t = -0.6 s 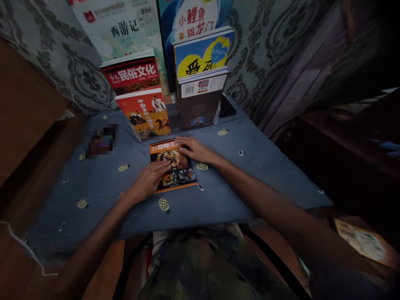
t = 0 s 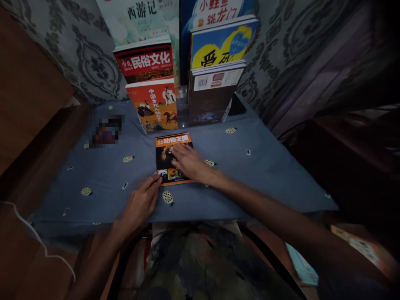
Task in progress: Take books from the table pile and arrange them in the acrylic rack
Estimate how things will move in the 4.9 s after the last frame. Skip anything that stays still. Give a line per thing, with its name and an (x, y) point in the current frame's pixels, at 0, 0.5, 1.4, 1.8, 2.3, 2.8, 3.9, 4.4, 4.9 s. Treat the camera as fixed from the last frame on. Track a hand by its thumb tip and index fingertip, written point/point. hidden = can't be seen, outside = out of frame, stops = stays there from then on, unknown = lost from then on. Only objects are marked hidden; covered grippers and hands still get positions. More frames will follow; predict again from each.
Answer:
orange and black book with lion cover: (176, 157) (176, 157) (177, 156) (180, 148) (177, 160) stops
left hand: (155, 189)/(165, 179) (156, 189)/(165, 178) (163, 152)/(160, 150) (161, 145)/(163, 143) (155, 159)/(163, 157) (156, 161)/(164, 157) (191, 171)/(195, 153) (188, 192)/(201, 174) (195, 199)/(207, 179)
right hand: (171, 164)/(166, 154) (183, 195)/(182, 167) (197, 174)/(189, 168) (194, 155)/(191, 150) (197, 154)/(183, 149) (156, 160)/(150, 151) (184, 137)/(178, 131) (184, 139)/(178, 132) (183, 146)/(178, 139)

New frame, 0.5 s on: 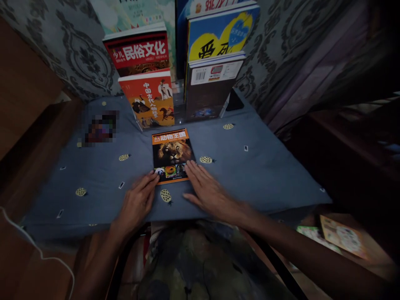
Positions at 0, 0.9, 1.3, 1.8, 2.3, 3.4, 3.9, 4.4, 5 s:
orange and black book with lion cover: (174, 156) (175, 154) (177, 146) (174, 158) (175, 157) (175, 157) (175, 157) (175, 157) (178, 179)
left hand: (153, 188)/(162, 177) (159, 150)/(157, 148) (158, 143)/(159, 141) (152, 158)/(160, 156) (153, 160)/(161, 155) (189, 169)/(192, 150) (186, 190)/(199, 172) (193, 197)/(205, 176) (172, 223)/(177, 176)
right hand: (180, 194)/(180, 165) (195, 172)/(186, 166) (192, 152)/(188, 147) (195, 151)/(180, 146) (153, 158)/(146, 149) (181, 134)/(174, 128) (181, 136)/(174, 128) (180, 143)/(175, 136) (193, 189)/(183, 168)

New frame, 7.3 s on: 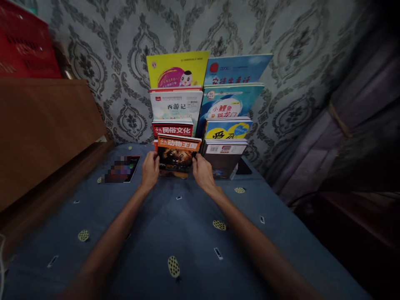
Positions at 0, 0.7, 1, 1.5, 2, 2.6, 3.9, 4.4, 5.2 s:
dark book with red title band: (121, 170) (121, 170) (121, 170) (121, 170) (121, 170) (121, 170) hidden (136, 210) (206, 243)
right hand: (194, 158)/(191, 161) (191, 165)/(190, 163) (192, 166)/(189, 163) (193, 165)/(188, 164) (192, 165)/(187, 162) (192, 162)/(188, 159) (185, 204)/(179, 201) (184, 211)/(177, 204) (209, 184)/(203, 181)

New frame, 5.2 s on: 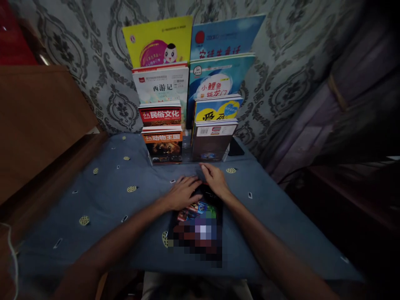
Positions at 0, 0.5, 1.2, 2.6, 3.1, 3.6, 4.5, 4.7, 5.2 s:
dark book with red title band: (198, 218) (198, 216) (182, 196) stops
left hand: (200, 196)/(201, 183) (134, 180)/(134, 171) (170, 192)/(170, 181) (169, 186)/(173, 176) (158, 219)/(170, 207) (172, 236)/(186, 225) (201, 205)/(207, 200) (198, 187)/(203, 182) (197, 181)/(197, 169)
right hand: (201, 166)/(196, 164) (203, 173)/(199, 170) (196, 185)/(193, 184) (193, 180)/(186, 172) (192, 180)/(187, 173) (193, 179)/(187, 173) (201, 163)/(195, 159) (202, 162)/(195, 159) (200, 167)/(194, 161)

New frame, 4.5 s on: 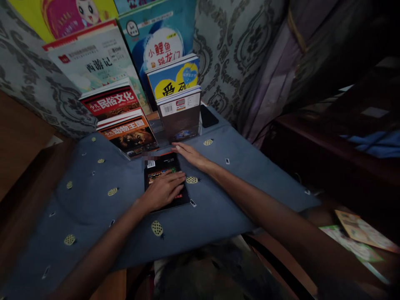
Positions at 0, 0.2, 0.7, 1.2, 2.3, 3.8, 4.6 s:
dark book with red title band: (166, 181) (166, 181) (166, 181) (166, 181) (166, 181) (152, 176) (168, 179)
left hand: (182, 187)/(188, 180) (177, 170)/(182, 163) (176, 164)/(174, 152) (170, 175)/(166, 157) (164, 187)/(155, 165) unknown
right hand: (175, 145)/(169, 143) (176, 143)/(170, 142) (175, 149)/(169, 145) (174, 160)/(168, 154) (167, 182)/(164, 167) (169, 172)/(172, 178) (171, 159)/(176, 161)

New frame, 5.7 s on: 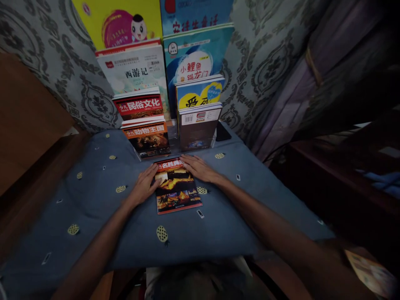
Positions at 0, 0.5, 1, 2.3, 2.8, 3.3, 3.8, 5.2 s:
dark book with red title band: (176, 184) (176, 184) (176, 184) (176, 184) (176, 184) (157, 186) (157, 184) (162, 185)
left hand: (160, 178)/(160, 166) (176, 177)/(179, 165) (196, 203)/(203, 189) (158, 171)/(166, 158) (159, 172)/(168, 166) (182, 185)/(172, 174) (176, 178)/(173, 181) (167, 204)/(167, 187)
right hand: (182, 164)/(177, 158) (183, 157)/(179, 153) (182, 160)/(178, 154) (155, 212)/(149, 197) (189, 202)/(180, 194) (167, 232)/(159, 223) (179, 206)/(173, 208) (175, 177)/(169, 169)

